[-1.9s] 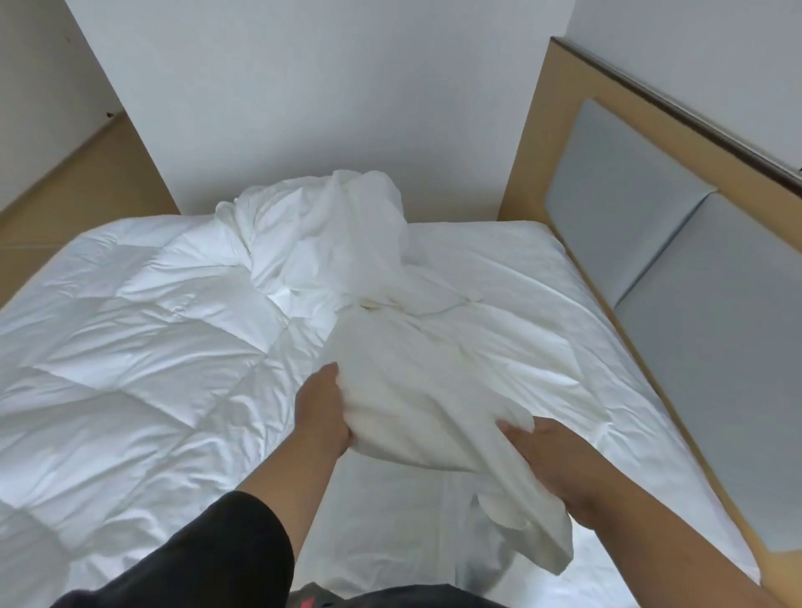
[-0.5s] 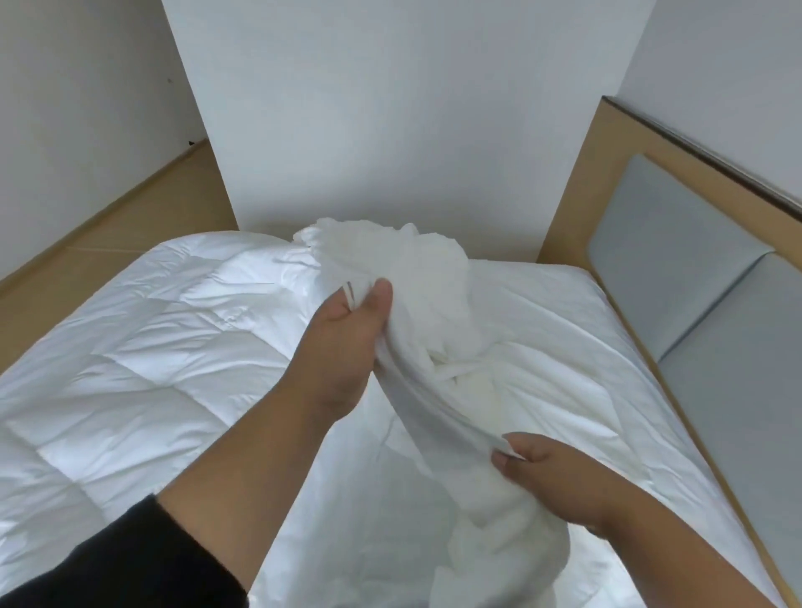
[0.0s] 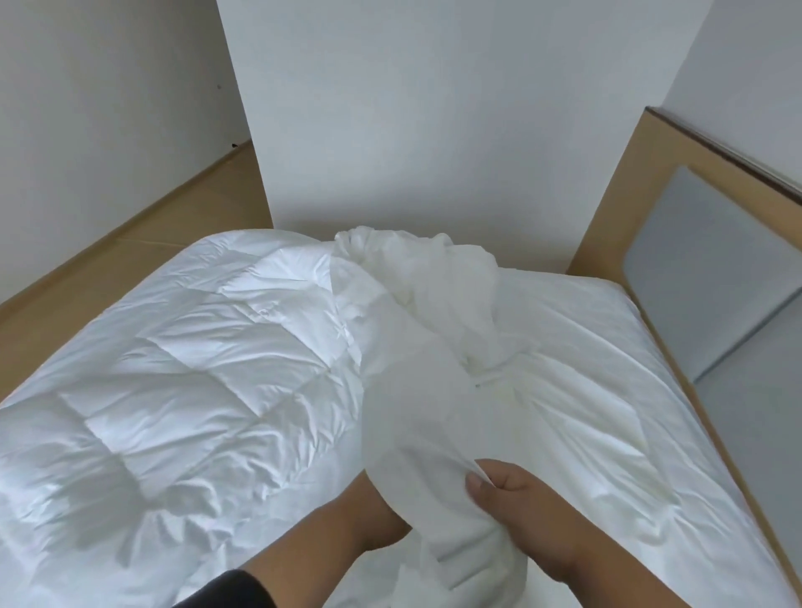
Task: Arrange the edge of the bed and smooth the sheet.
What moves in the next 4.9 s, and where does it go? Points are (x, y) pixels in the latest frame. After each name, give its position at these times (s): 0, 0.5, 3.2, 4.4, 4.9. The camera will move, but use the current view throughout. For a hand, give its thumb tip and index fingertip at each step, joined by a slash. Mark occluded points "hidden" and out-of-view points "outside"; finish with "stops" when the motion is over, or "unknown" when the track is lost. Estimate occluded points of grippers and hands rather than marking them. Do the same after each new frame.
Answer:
white duvet cover sheet: (432, 382) (459, 395) (402, 498) (418, 477) (415, 528)
left hand: (433, 499)/(442, 491) (493, 550)/(489, 565) (173, 581)/(179, 582) (297, 592)/(299, 598) (371, 587)/(360, 586)
right hand: (460, 474)/(441, 487) (522, 466)/(505, 500) unknown

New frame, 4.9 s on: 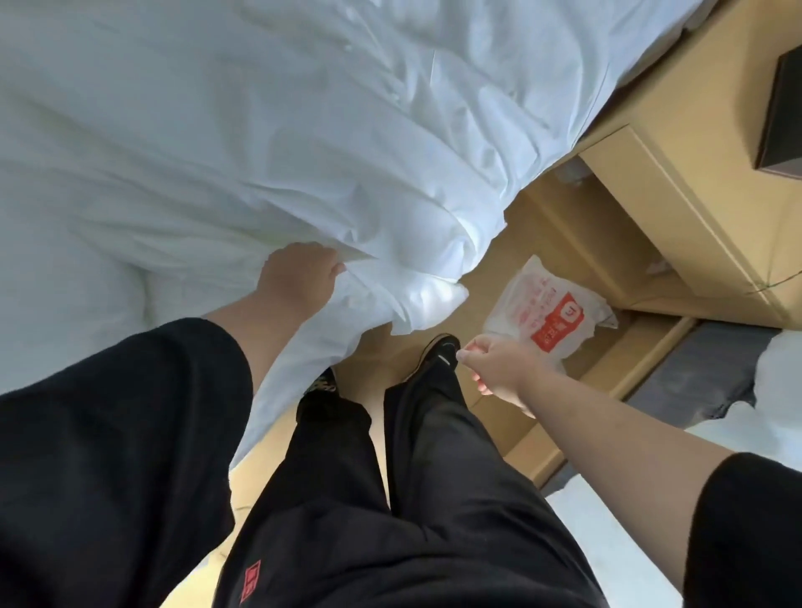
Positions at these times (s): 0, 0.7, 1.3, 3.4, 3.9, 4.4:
right hand: (463, 353)/(466, 364) (396, 139)/(362, 192) unknown

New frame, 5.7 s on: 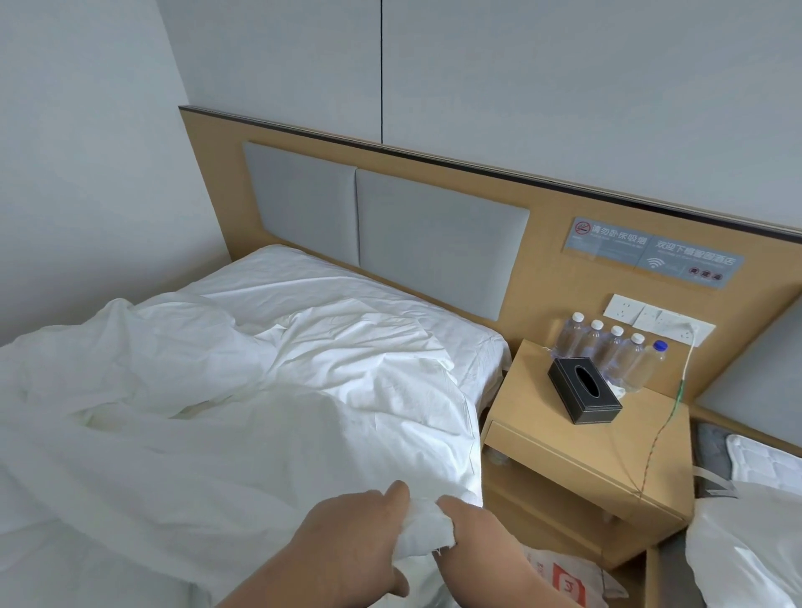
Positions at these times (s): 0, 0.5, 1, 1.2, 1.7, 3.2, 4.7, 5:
white duvet cover sheet: (251, 432) (261, 426) (254, 425) (256, 428) (255, 422) (245, 422) (228, 432) (226, 432)
left hand: (408, 581)/(399, 512) (382, 529)/(389, 526) (376, 544)/(397, 509) (381, 529)/(377, 535) (381, 573)/(397, 509) (406, 588)/(387, 524) (393, 539)/(369, 526) (383, 578)/(377, 520)
right hand: (438, 530)/(440, 538) (432, 561)/(430, 533) (410, 548)/(402, 546) (405, 588)/(412, 534) (431, 540)/(428, 554) (433, 533)/(425, 536) (396, 595)/(414, 536) (409, 541)/(409, 540)

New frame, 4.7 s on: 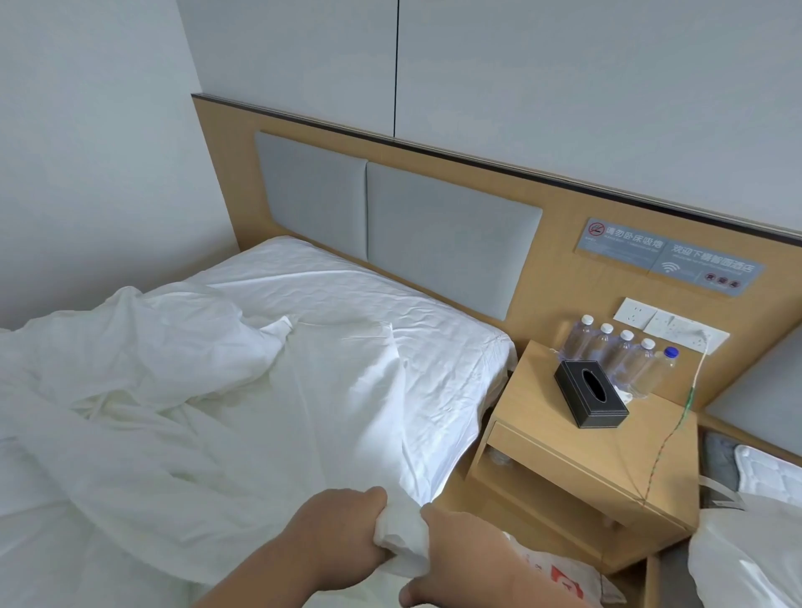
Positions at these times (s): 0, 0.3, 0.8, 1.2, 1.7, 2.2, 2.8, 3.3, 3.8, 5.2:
white duvet cover sheet: (232, 426) (230, 426) (233, 429) (238, 436) (231, 449) (275, 438) (223, 476) (312, 467) (320, 429) hidden
left hand: (394, 540)/(370, 526) (383, 579)/(379, 520) (384, 536)/(391, 522) (395, 606)/(377, 549) (389, 510)/(360, 484) (378, 499)/(381, 502) unknown
right hand: (396, 598)/(415, 538) (410, 543)/(411, 541) (402, 594)/(390, 539) (419, 545)/(426, 558) (434, 539)/(413, 507) (382, 582)/(347, 534) (374, 563)/(387, 580) (486, 462)/(477, 456) outside unknown

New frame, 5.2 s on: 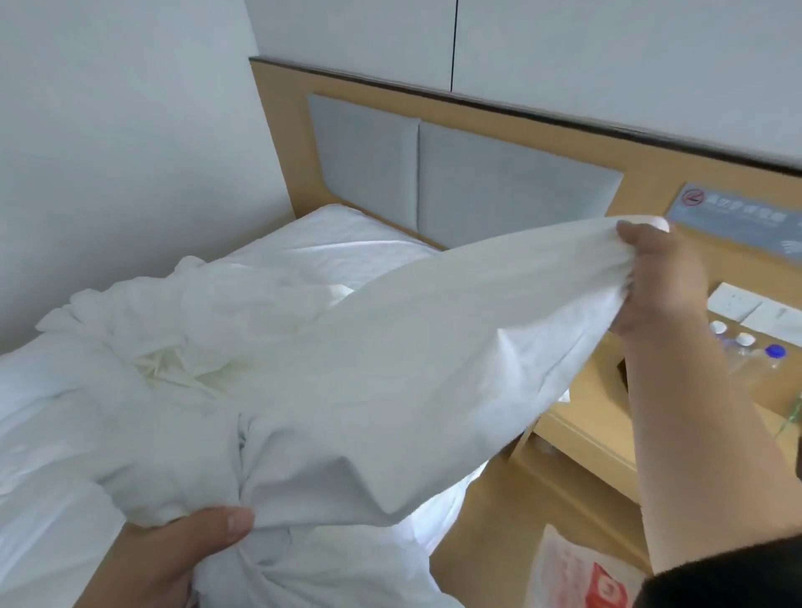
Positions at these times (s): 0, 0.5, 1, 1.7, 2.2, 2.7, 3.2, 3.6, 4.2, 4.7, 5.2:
white duvet cover sheet: hidden (290, 423) (263, 443) (259, 432) (249, 418) (247, 423) (268, 425) (266, 415) (273, 415) (262, 419) (264, 407)

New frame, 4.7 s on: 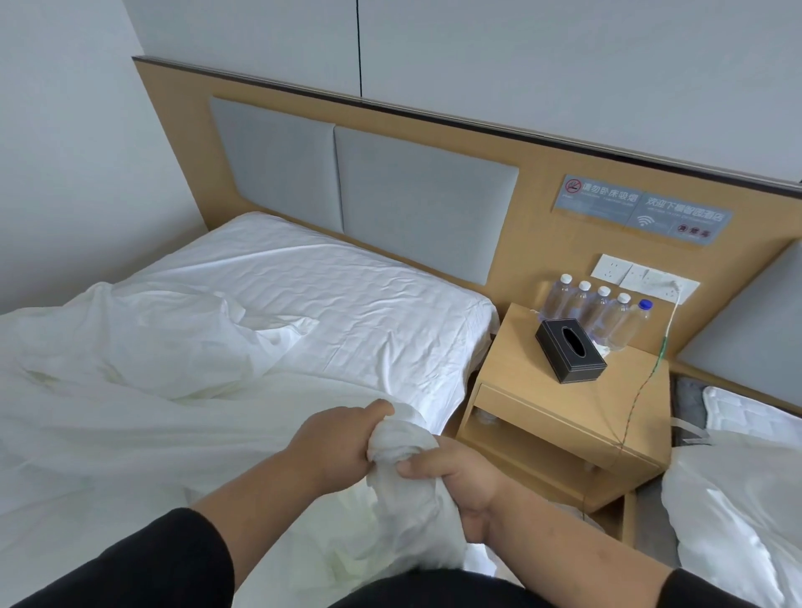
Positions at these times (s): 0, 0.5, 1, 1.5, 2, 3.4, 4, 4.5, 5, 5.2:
white duvet cover sheet: (219, 420) (217, 411) (222, 416) (221, 421) (215, 425) (177, 412) (181, 402) (133, 407) (201, 409) (204, 403)
left hand: (377, 450)/(386, 420) (366, 529)/(371, 485) (376, 482)/(383, 467) (364, 544)/(379, 485) (353, 498)/(372, 489) (346, 445)/(368, 424) (356, 436)/(369, 416) (363, 448)/(375, 415) (375, 433)/(378, 424) (373, 471)/(378, 454)
right hand: (396, 484)/(372, 469) (425, 491)/(425, 499) (405, 526)/(379, 490) (408, 515)/(426, 517) (399, 556)/(381, 518) (446, 461)/(429, 451) (387, 473)/(404, 428) (384, 422)/(376, 357) (416, 484)/(392, 483) (406, 494)/(383, 477)

